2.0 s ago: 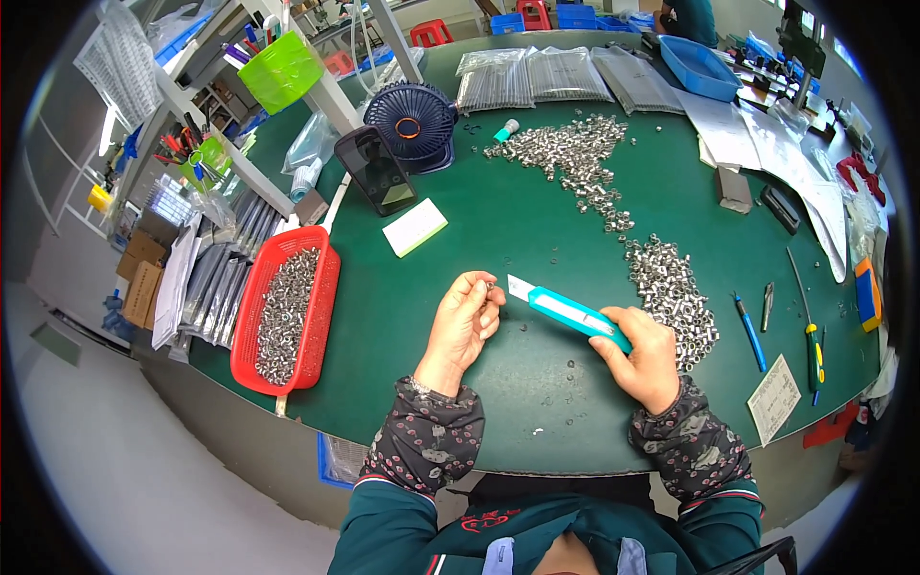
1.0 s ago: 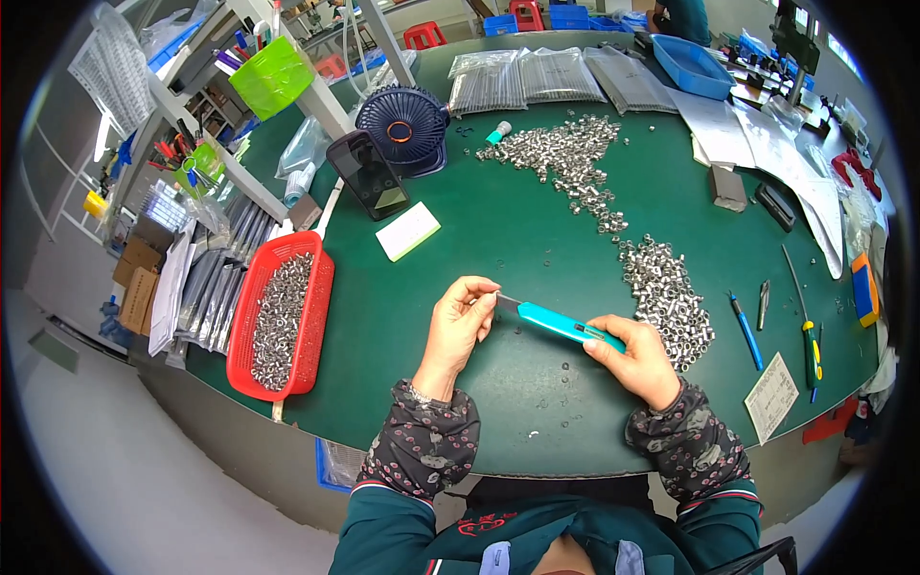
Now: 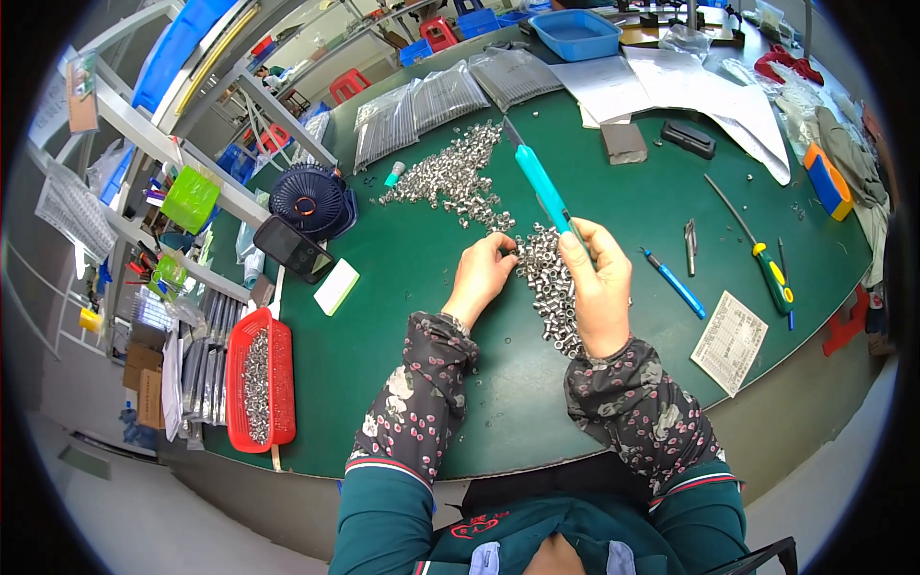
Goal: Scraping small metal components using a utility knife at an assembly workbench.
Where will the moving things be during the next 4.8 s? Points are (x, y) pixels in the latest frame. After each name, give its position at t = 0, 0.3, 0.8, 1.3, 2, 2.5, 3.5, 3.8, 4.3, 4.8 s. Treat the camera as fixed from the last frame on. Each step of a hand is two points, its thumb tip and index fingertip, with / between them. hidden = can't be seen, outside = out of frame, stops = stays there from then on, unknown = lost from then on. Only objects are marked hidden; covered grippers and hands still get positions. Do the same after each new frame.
teal utility knife: (542, 184) (538, 186) (464, 320) (461, 341) (462, 326) (459, 336) (458, 325) (461, 334) (459, 339) (460, 331)
left hand: (513, 258)/(506, 245) (500, 258)/(493, 253) (385, 321)/(391, 316) (393, 323)/(402, 319) (385, 322)/(396, 315) (392, 326)/(394, 318) (387, 324)/(395, 316) (386, 325)/(395, 317) (395, 326)/(407, 327) (385, 323)/(394, 314)
right hand: (565, 235)/(561, 227) (561, 237)/(557, 231) (492, 340)/(497, 324) (487, 356)/(493, 340) (492, 347)/(497, 325) stops

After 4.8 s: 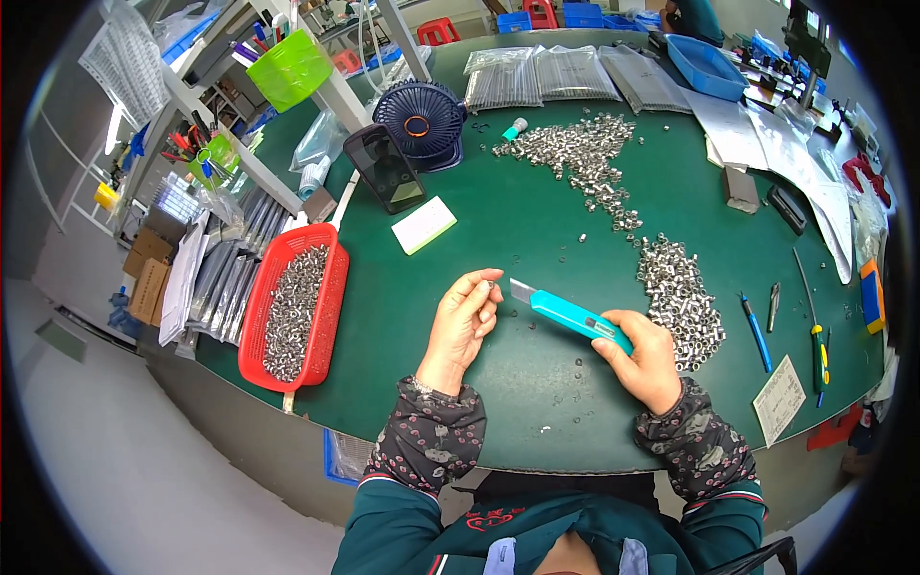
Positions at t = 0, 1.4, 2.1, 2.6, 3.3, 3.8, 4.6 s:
teal utility knife: (572, 316) (612, 287) (666, 232) (581, 307) (566, 328) stops
small metal component: (582, 237) (582, 237) (583, 240) (493, 286) (502, 296) (504, 301) (501, 309)
left hand: (484, 283)/(495, 276) (482, 278)/(493, 283) (575, 242)/(564, 238) (482, 282)/(495, 279) (494, 290)/(504, 292) (494, 287)/(504, 300) (494, 286)/(498, 312)
right hand: (597, 343)/(607, 322) (638, 314)/(644, 293) (675, 279)/(683, 262) (603, 341)/(608, 318) (594, 354)/(592, 327) stops

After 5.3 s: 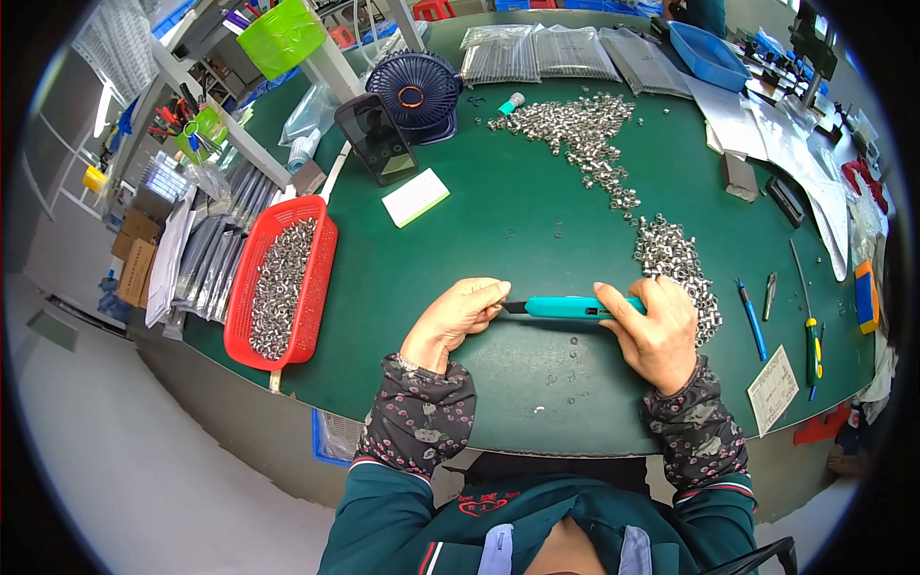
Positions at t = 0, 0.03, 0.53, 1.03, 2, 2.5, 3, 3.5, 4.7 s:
teal utility knife: (571, 308) (571, 307) (571, 300) (567, 304) (591, 263) (574, 293) (565, 302) (565, 291) (563, 301)
small metal component: (503, 302) (503, 302) (493, 269) (499, 274) (492, 264) stops
left hand: (505, 283)/(493, 308) (505, 284)/(494, 308) (485, 265)/(492, 265) (493, 271)/(498, 267) (483, 262)/(493, 265) (485, 264)/(494, 255) (492, 269)/(495, 258) (495, 273)/(498, 263) (488, 270)/(490, 257)
right hand: (613, 324)/(608, 291) (613, 324)/(608, 292) (603, 327)/(605, 298) (595, 329)/(593, 304) (624, 304)/(627, 269) (606, 322)/(609, 297) (596, 331)/(596, 310) (600, 322)/(608, 296) (593, 331)/(596, 306)

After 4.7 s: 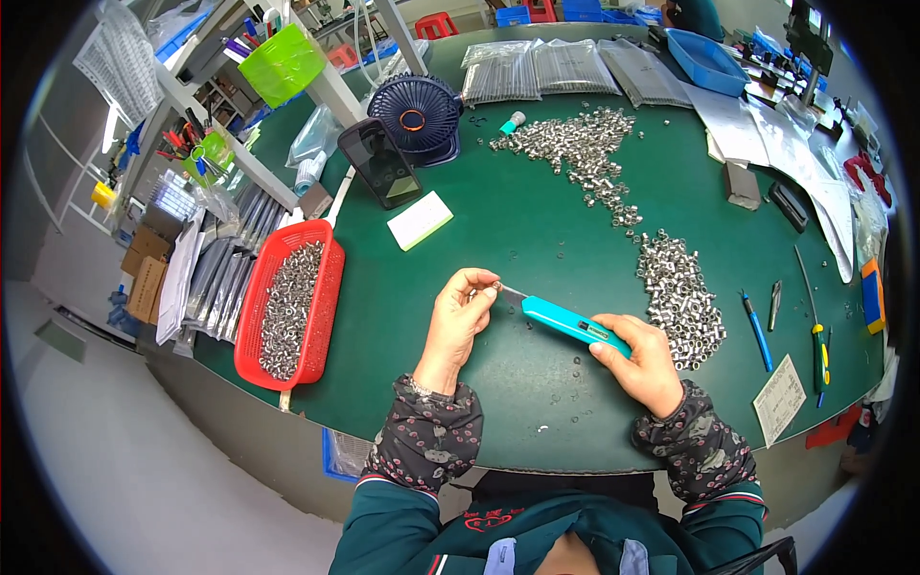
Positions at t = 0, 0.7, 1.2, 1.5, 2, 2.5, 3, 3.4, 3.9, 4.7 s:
teal utility knife: (565, 321) (564, 318) (571, 320) (572, 321) (671, 229) (713, 207) (699, 210) (638, 244) (588, 289) (550, 326)
left hand: (491, 291)/(493, 279) (497, 299)/(502, 290) (497, 297)/(503, 287) (499, 297)/(506, 290) (476, 281)/(485, 285) (600, 233)/(591, 224) (597, 228)/(593, 227) (490, 282)/(493, 276) (484, 282)/(492, 276) (474, 282)/(485, 280)
right hand: (595, 349)/(598, 324) (606, 343)/(608, 316) (604, 345)/(605, 318) (605, 345)/(606, 320) (685, 284)/(690, 256) (720, 261)/(706, 247) (712, 262)/(698, 247) (655, 292)/(653, 273) (601, 336)/(611, 304) (577, 356)/(581, 329)

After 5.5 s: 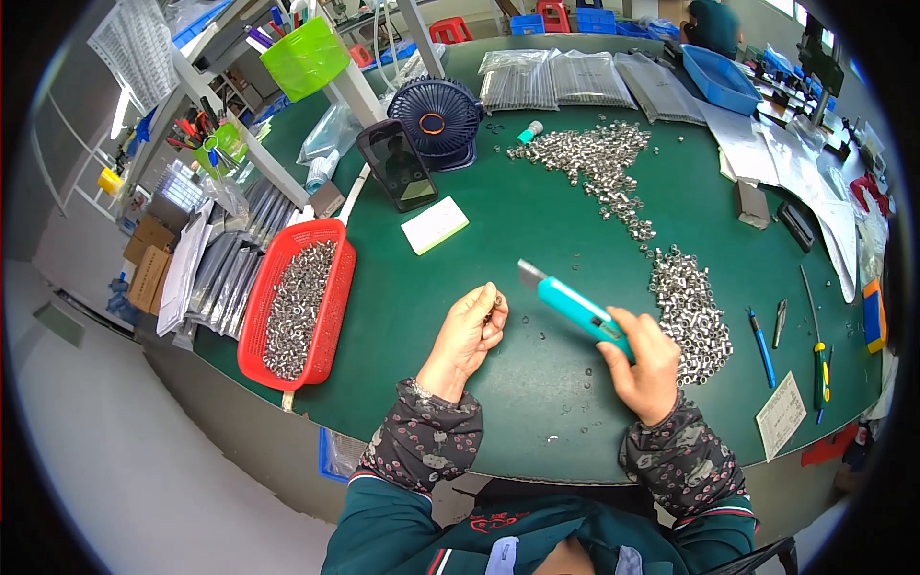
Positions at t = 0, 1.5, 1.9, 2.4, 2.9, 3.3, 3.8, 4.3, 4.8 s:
teal utility knife: (578, 309) (556, 333) (566, 324) (565, 329) (559, 330) (635, 265) (719, 223) (691, 227) (564, 329)
small metal component: hidden hidden hidden hidden hidden hidden hidden (607, 281) (491, 291)
left hand: (488, 287)/(501, 304) (483, 287)/(500, 301) (483, 285)/(500, 288) (492, 291)/(499, 285) (494, 295)/(505, 295) (482, 286)/(496, 291) (628, 292)/(622, 284) (603, 281)/(603, 276) (481, 292)/(491, 288)
right hand: (606, 345)/(616, 314) (591, 365)/(598, 337) (596, 357)/(601, 331) (592, 359)/(596, 335) (597, 358)/(603, 329) (653, 317)/(656, 292) (722, 288)/(716, 267) (697, 291)/(692, 271) (594, 360)/(590, 340)

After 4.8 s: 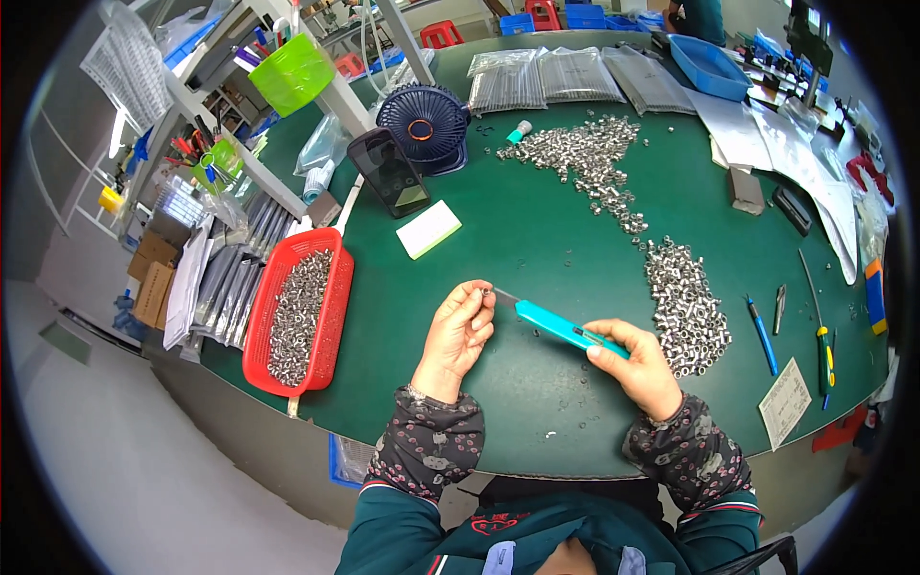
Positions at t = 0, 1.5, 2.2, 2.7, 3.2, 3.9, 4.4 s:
teal utility knife: (558, 325) (556, 334) (557, 326) (562, 325) (562, 332) (555, 333) (641, 253)
left hand: (475, 292)/(485, 287) (477, 289)/(489, 295) (478, 290)/(492, 308) (480, 291)/(492, 286) (489, 296)/(498, 296) (475, 290)/(493, 304) (469, 287)/(485, 296)
right hand: (588, 354)/(585, 334) (585, 359)/(584, 340) (592, 359)/(594, 331) (591, 354)/(595, 327) (588, 359)/(587, 340) (588, 360)/(588, 332) (659, 305)/(665, 278)

